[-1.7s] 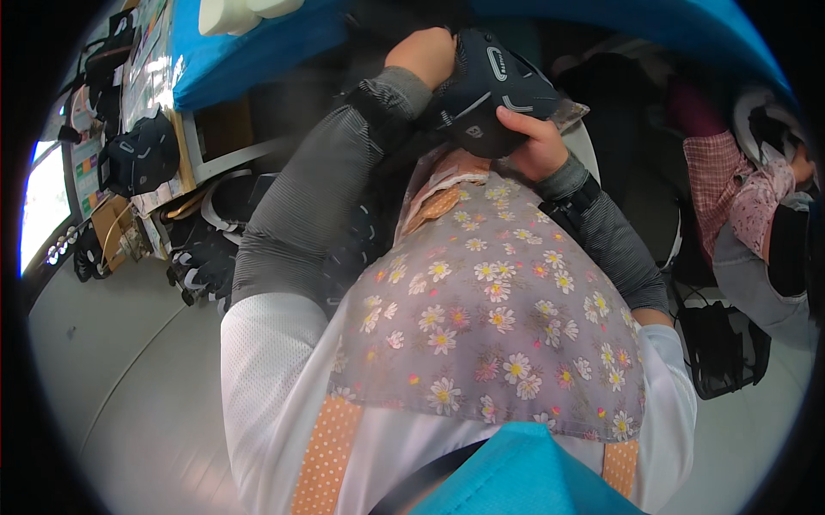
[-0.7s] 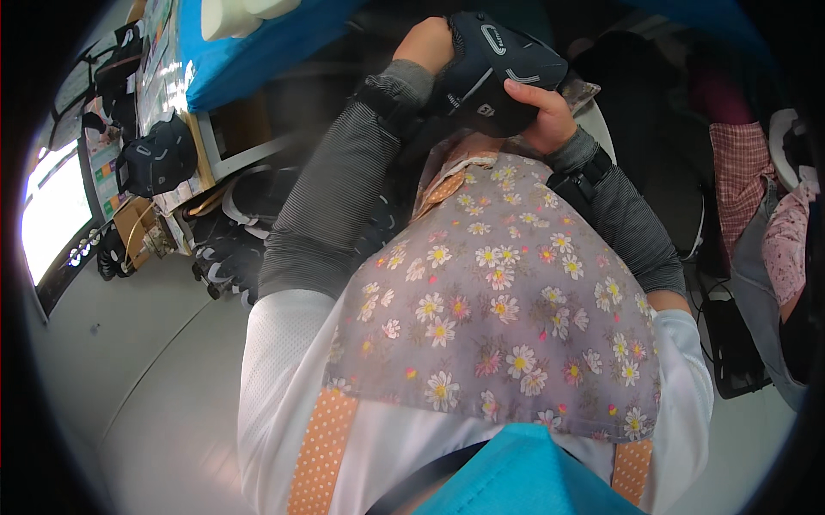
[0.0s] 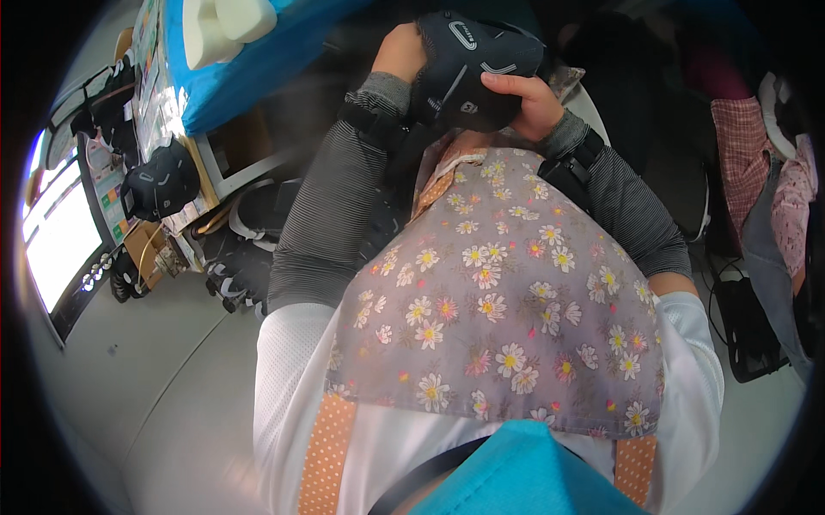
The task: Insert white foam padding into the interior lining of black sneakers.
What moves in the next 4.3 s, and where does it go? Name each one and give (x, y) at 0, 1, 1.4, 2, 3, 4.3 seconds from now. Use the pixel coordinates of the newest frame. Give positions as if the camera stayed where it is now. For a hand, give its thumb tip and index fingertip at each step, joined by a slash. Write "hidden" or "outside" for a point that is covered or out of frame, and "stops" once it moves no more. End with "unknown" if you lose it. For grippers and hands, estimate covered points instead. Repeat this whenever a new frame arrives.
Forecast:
black sneaker upper: (473, 68) (477, 73) (484, 66) (473, 66) (456, 58) (456, 65)
left hand: (432, 37)/(436, 36) (434, 37)/(438, 35) (428, 18)/(421, 31) (420, 16)/(417, 29) (379, 7)/(376, 36) (405, 19)/outside
right hand: (489, 76)/(465, 70) (493, 81)/(471, 72) (497, 71)/(475, 69) (492, 70)/(470, 63) (474, 90)/(466, 80) (491, 75)/(473, 59)

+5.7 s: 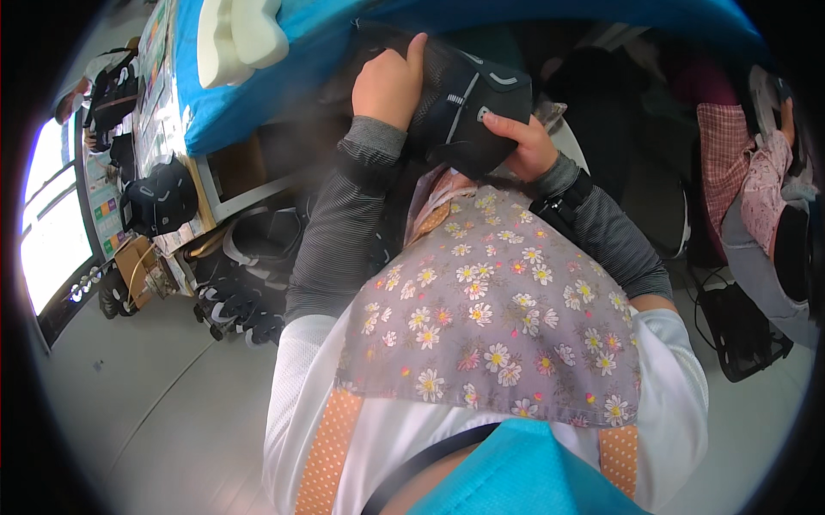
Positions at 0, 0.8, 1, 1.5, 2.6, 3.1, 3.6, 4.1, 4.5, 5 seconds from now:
left hand: (415, 57)/(416, 34) (405, 61)/(410, 31) (404, 63)/(421, 30) (392, 64)/(402, 30) (403, 67)/(413, 33) (398, 43)/(394, 58) (398, 68)/(405, 30) (420, 45)/(400, 70) (413, 36)/(403, 67) (371, 46)/(375, 67)
right hand: (490, 108)/(470, 103) (483, 112)/(466, 104) (482, 112)/(466, 106) (482, 110)/(464, 100) (486, 107)/(469, 102) (485, 108)/(469, 99) (480, 111)/(466, 100) (480, 110)/(464, 102) (506, 71)/(469, 77) (494, 85)/(469, 83)

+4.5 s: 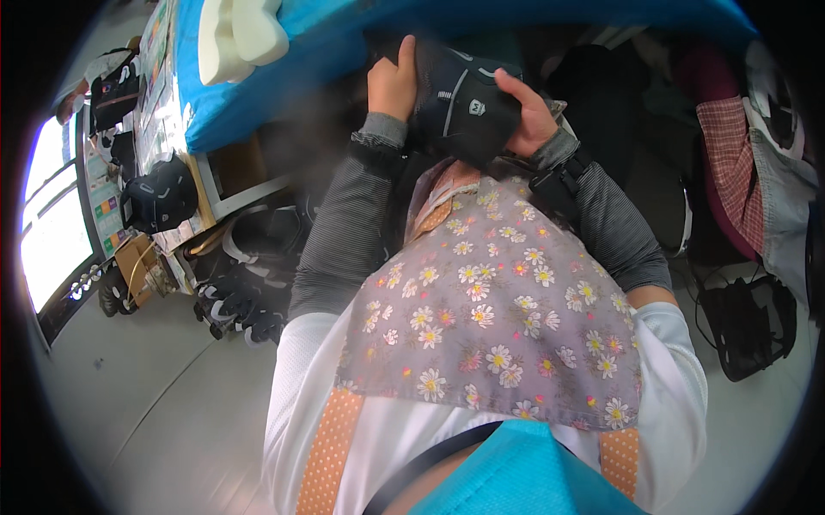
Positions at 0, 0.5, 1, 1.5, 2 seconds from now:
black sneaker upper: (459, 98) (441, 95) (433, 117) (426, 119) (407, 96)
left hand: (411, 36)/(401, 67) (369, 45)/(373, 67) (354, 60)/(364, 65) (326, 71)/(334, 73) (304, 59)/(329, 47)
right hand: (503, 69)/(467, 75) (491, 82)/(466, 82) (536, 73)/(457, 70) (563, 63)/(446, 49) (527, 84)/(447, 60)

